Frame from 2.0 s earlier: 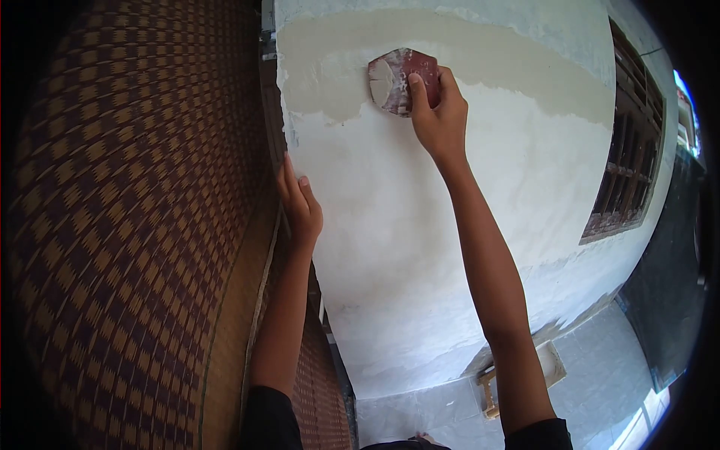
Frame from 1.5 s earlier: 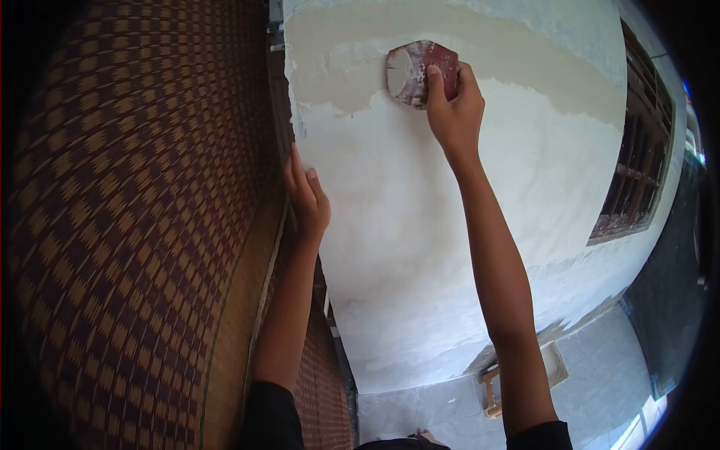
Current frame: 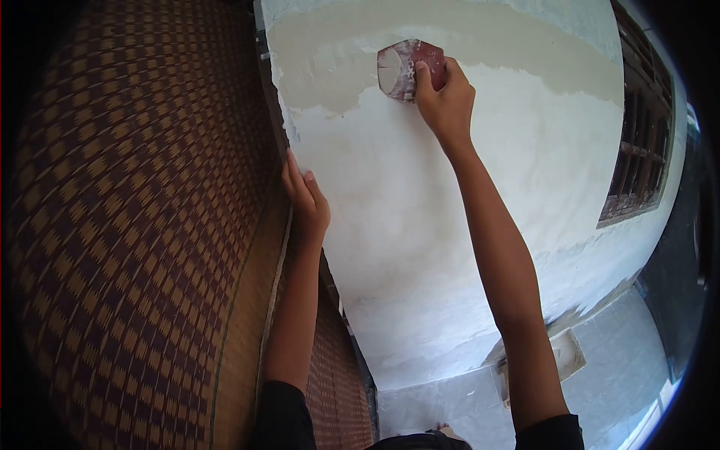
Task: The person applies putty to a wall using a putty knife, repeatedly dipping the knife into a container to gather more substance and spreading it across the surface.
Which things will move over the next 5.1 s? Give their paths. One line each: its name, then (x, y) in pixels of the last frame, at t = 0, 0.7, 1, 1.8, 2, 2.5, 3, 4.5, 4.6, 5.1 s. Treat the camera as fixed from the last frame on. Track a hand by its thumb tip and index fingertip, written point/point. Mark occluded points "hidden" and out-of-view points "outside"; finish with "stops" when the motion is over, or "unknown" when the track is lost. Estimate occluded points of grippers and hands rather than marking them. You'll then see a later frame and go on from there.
red putty scraper: (411, 70) (427, 55) (386, 54) (414, 52) (387, 62) (337, 76) (339, 69) (496, 185) (508, 215) (591, 307)
left hand: (307, 172)/(289, 150) (307, 173)/(289, 150) (307, 172)/(288, 151) (307, 172)/(288, 150) (307, 172)/(288, 150) (307, 172)/(288, 150) (308, 172)/(289, 151) (355, 237)/(346, 227) (385, 271)/(383, 267) (519, 345)/(518, 342)
right hand: (417, 66)/(425, 66) (429, 51)/(434, 51) (394, 49)/(405, 45) (421, 49)/(428, 47) (397, 56)/(409, 51) (348, 71)/(358, 62) (352, 65)/(362, 57) (512, 183)/(504, 182) (522, 215)/(514, 212) (598, 308)/(595, 304)

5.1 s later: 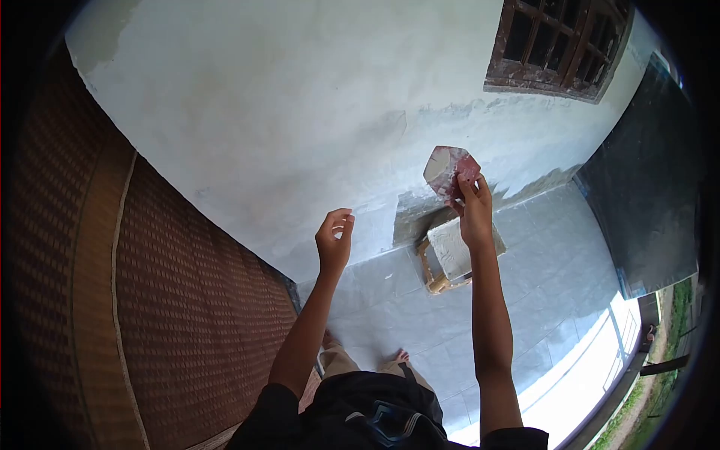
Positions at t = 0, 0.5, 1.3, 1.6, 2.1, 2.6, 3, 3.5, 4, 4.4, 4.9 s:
red putty scraper: (451, 173) (501, 212) (484, 243) (474, 252) (474, 256) (477, 256) (479, 256) (483, 244) (482, 201) (446, 154) (273, 53)
left hand: (350, 218)/(349, 214) (421, 243)/(419, 240) (444, 275)/(440, 269) (442, 276)/(435, 269) (444, 277)/(437, 269) (445, 276)/(437, 268) (446, 277)/(437, 269) (444, 273)/(437, 266) (419, 231)/(414, 221) (339, 197)/(332, 183) (161, 161)/(160, 144)
right hand: (461, 175)/(461, 171) (509, 213)/(507, 208) (487, 239)/(487, 237) (477, 249)/(475, 247) (477, 253)/(473, 252) (476, 252)/(473, 252) (478, 252)/(476, 252) (482, 239)/(479, 244) (492, 201)/(481, 193) (460, 146)/(442, 137) (295, 37)/(278, 36)

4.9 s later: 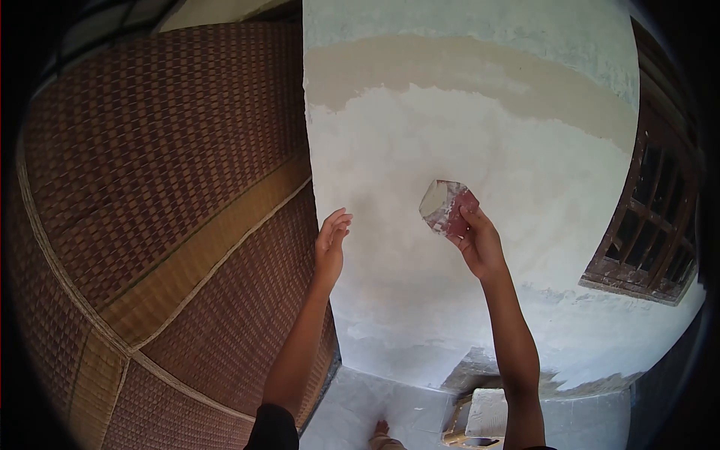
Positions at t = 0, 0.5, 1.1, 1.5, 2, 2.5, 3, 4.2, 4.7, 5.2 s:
red putty scraper: (448, 208) (402, 111) (352, 102) (354, 102) (363, 107) (363, 114) (359, 134) (374, 89) (359, 94) (361, 96)
left hand: (342, 223)/(346, 210) (313, 151)/(312, 138) (321, 144)/(306, 128) stops
right hand: (465, 207)/(456, 197) (412, 111)/(404, 102) (356, 117)/(344, 101) (355, 119)/(345, 104) (363, 122)/(354, 106) (364, 126)/(355, 113) (363, 148)/(350, 136) (377, 89)/(386, 70) (365, 93)/(372, 73) (367, 94)/(376, 76)

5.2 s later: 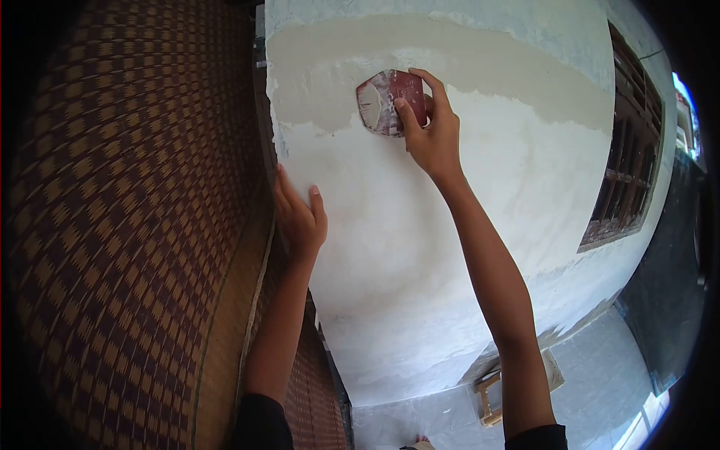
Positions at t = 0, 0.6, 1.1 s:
red putty scraper: (393, 102) (417, 100) (407, 98)
right hand: (405, 101)/(419, 72) (429, 100)/(443, 76) (420, 97)/(435, 73)

